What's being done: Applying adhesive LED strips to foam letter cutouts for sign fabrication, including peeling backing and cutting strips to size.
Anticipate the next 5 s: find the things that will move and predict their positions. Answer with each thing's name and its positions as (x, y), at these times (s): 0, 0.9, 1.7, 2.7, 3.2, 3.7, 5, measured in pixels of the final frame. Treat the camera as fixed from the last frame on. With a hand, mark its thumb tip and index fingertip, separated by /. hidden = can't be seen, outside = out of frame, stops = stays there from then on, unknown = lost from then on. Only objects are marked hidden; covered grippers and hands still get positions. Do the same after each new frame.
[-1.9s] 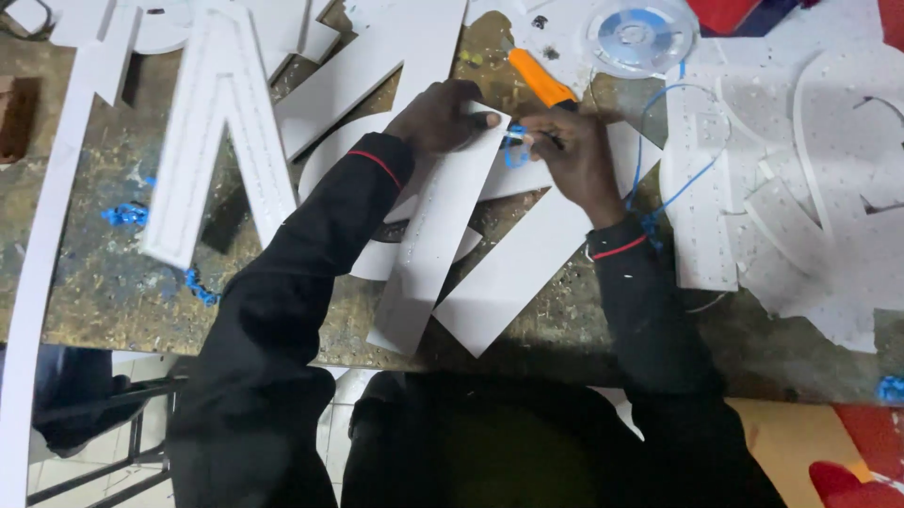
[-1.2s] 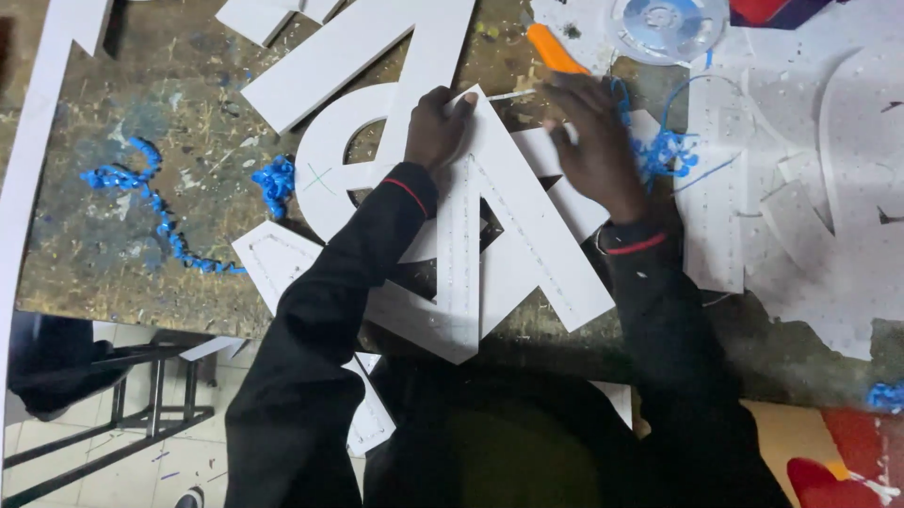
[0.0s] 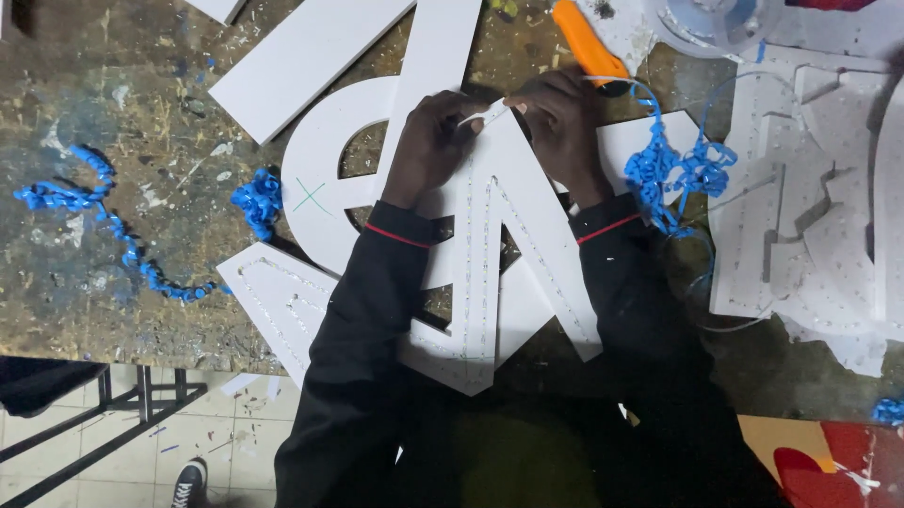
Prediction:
thin white LED strip: (492, 111) (504, 114) (513, 132) (515, 132) (521, 139) (515, 170) (525, 184)
left hand: (483, 120)/(489, 108) (483, 132)/(499, 97) (501, 118)/(500, 118) (498, 119)/(491, 105) (508, 117)/(504, 92) (471, 100)/(463, 77) (510, 181)/(507, 140)
right hand: (530, 105)/(507, 104) (528, 125)/(511, 118) (524, 162)/(511, 140) (521, 160)/(511, 148) (533, 179)/(520, 162) (539, 199)/(521, 186) (541, 207)/(523, 189)

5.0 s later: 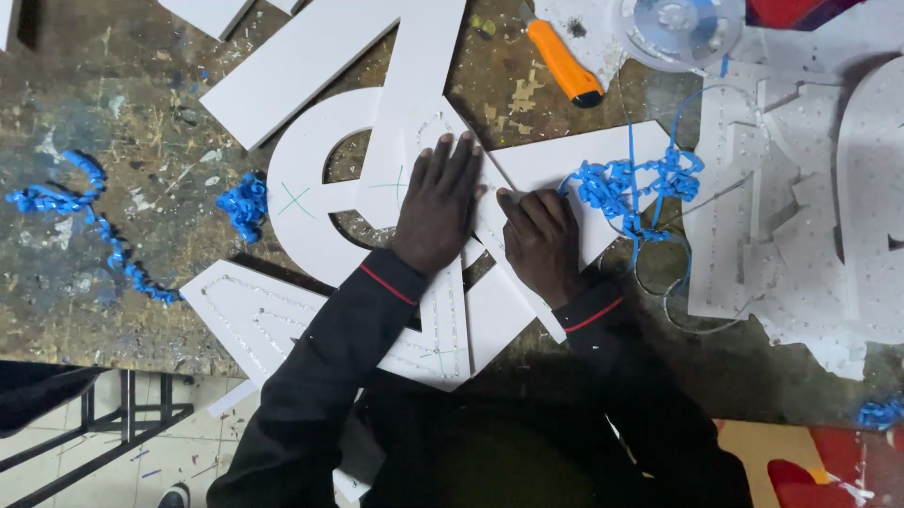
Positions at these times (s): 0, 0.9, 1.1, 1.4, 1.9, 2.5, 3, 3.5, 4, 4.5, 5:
white foam letter M with LED strips: (445, 303) (405, 285) (406, 282) (406, 291) (413, 297) (410, 302) (408, 301) (393, 264) (386, 254) (391, 252) (394, 262)
thin white LED strip: (499, 190) (513, 222) (544, 242) (608, 287) (510, 215) (497, 216) (500, 218) (500, 222) (544, 237) (546, 244) (555, 234)
tangle of blue backing tape: (636, 183) (625, 213) (619, 217) (667, 265) (655, 282) stops
left hand: (484, 188)/(481, 150) (412, 160)/(406, 121) (414, 160)/(408, 122) (410, 159)/(404, 121) (438, 179)/(431, 144) (437, 179)/(432, 145) (436, 180)/(430, 144) (505, 250)/(498, 205) (505, 250)/(487, 192) (501, 247)/(508, 201) (542, 268)/(539, 219)
right hand: (515, 213)/(497, 196) (534, 235)/(513, 223) (566, 253)/(550, 248) (650, 312)/(637, 304) (515, 229)/(509, 213) (538, 232)/(501, 217) (536, 238)/(498, 217) (517, 240)/(498, 227) (559, 250)/(549, 240) (557, 257)/(542, 253) (565, 250)/(554, 239)

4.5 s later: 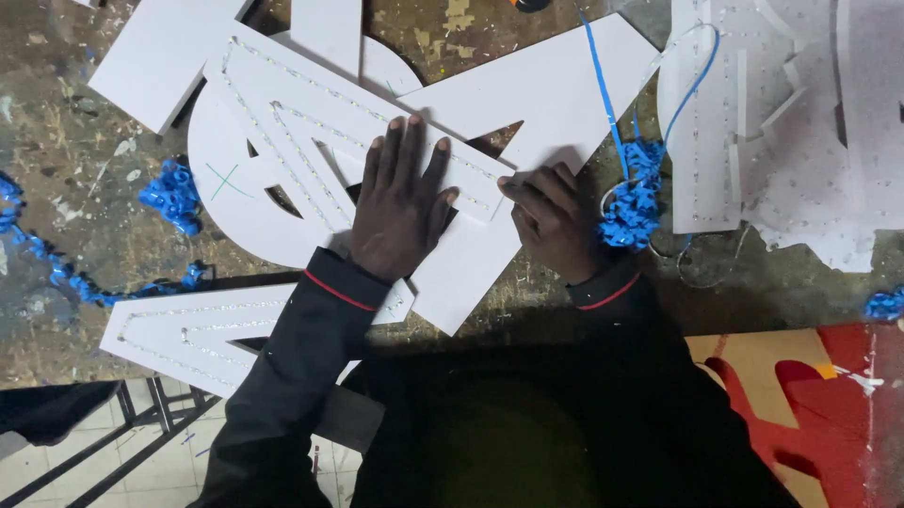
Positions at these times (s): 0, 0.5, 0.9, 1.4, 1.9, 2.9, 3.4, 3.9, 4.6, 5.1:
white foam letter M with LED strips: (332, 219) (340, 229) (327, 221) (308, 216) (304, 199) (308, 205) (305, 206) (329, 230) stops
orange utility knife: (528, 4) (528, 4) (528, 4) (528, 4) (528, 4) (528, 4) (528, 4) (528, 4) (528, 4) outside
thin white LED strip: (501, 181) (512, 167) (536, 154) (502, 152) (495, 153) (471, 190) (467, 201) (468, 207) (476, 191) (469, 210)
tangle of blue backing tape: (631, 202) (631, 202) (623, 163) (550, 206) stops
left hand: (455, 191)/(451, 137) (503, 207)/(492, 152) (492, 184)/(476, 133) (463, 145)/(480, 143) (476, 153)/(480, 150) (466, 147)/(476, 159) (477, 143)/(476, 145) (461, 197)/(460, 184) (460, 190)/(455, 176) (453, 198)/(464, 187)
right hand: (516, 193)/(499, 191) (527, 183)/(511, 173) (614, 181)/(602, 175) (504, 161)/(497, 132) (502, 158)/(498, 149) (459, 210)/(461, 161) (511, 186)/(486, 155) (499, 194)/(471, 167) (494, 179)/(475, 159) outside

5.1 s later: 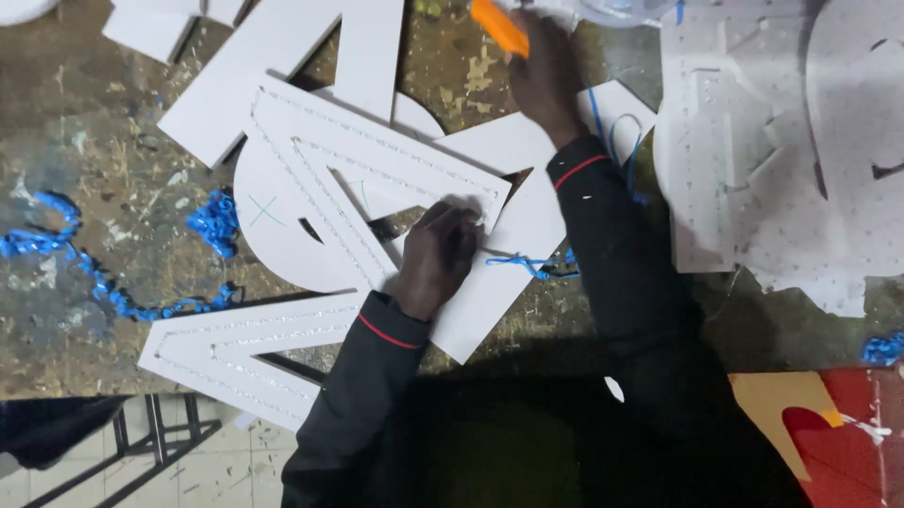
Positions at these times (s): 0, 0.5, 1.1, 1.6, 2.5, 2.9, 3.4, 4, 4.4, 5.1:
white foam letter M with LED strips: (360, 254) (354, 278) stops
orange utility knife: (501, 27) (503, 219) (516, 261) (514, 264) (500, 256) (501, 261) (505, 268) (505, 269) (509, 274) (511, 274)
thin white LED strip: (483, 240) (476, 252) stops
left hand: (469, 229)/(479, 219) (465, 235)/(462, 230) stops
right hand: (515, 52)/(516, 11) (513, 251)/(504, 204) (529, 292)/(512, 244) (523, 294)/(507, 254) (528, 298)/(507, 248) (525, 299)/(510, 252) (523, 302)/(511, 254) (519, 299)/(502, 255) stops

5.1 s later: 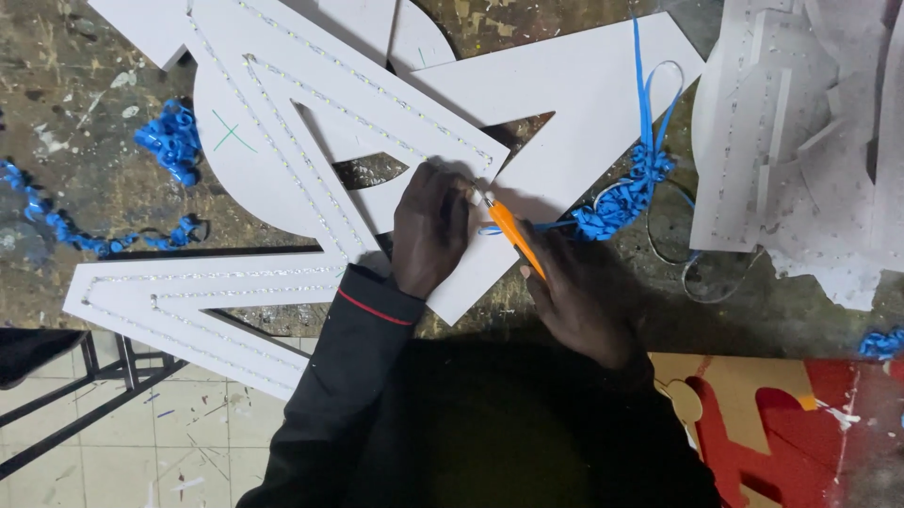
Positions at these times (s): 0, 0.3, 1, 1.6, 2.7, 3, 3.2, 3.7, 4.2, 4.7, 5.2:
white foam letter M with LED strips: (339, 229) (339, 228) (339, 226) (331, 225) (332, 227) (327, 235) (328, 217) (581, 61) (813, 138) (859, 113) (878, 117)
orange utility knife: (516, 237) (512, 233) (510, 236) (563, 150) (604, 68) stops
thin white LED strip: (477, 214) (475, 212) (477, 214) (483, 216) (474, 225) (478, 230) (493, 228) (554, 235) (616, 254) (529, 200) (525, 190)
left hand: (461, 192)/(467, 187) (460, 191)/(467, 188) (461, 190)/(466, 189) (467, 171)/(449, 172) (469, 191)/(454, 186) (468, 207)/(460, 199) (474, 205)/(467, 198) (560, 215)/(565, 186) (617, 260)/(618, 240) (533, 195)/(531, 178) (525, 191)/(517, 168)
right hand: (522, 268)/(509, 220) (522, 268)/(512, 218) (519, 270)/(508, 219) (556, 186)/(567, 129) (462, 126)/(457, 97) (453, 123)/(459, 145) (473, 106)/(477, 136) (752, 214)/(746, 199) outside (725, 133)/(776, 88) (759, 139)/(781, 93)

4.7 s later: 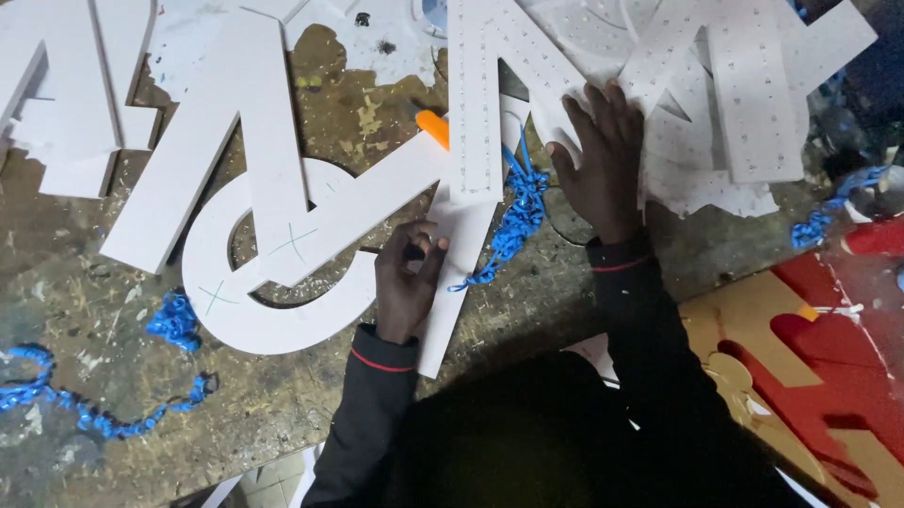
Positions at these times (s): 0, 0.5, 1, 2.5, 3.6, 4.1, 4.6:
white foam letter M with LED strips: (614, 92) (644, 84) (626, 89) stops
thin white LED strip: (441, 247) (436, 241) (431, 245) (215, 229) (513, 150) (483, 145) (358, 251)
tangle of blue backing tape: (518, 212) (518, 212) (518, 212) (475, 218) (524, 231) (444, 240) (350, 253)
left hand: (442, 242)/(435, 232) (435, 242)/(424, 229) (429, 240)/(418, 223) (130, 235)/(109, 240) (500, 248)/(512, 206) (421, 246)/(431, 194) (348, 249)/(356, 240)
right hand: (550, 141)/(565, 100) (591, 133)/(582, 100) (732, 95)/(732, 57) (489, 197)/(467, 180) (523, 171)/(499, 132) (510, 144)/(543, 71) (377, 264)/(353, 235)

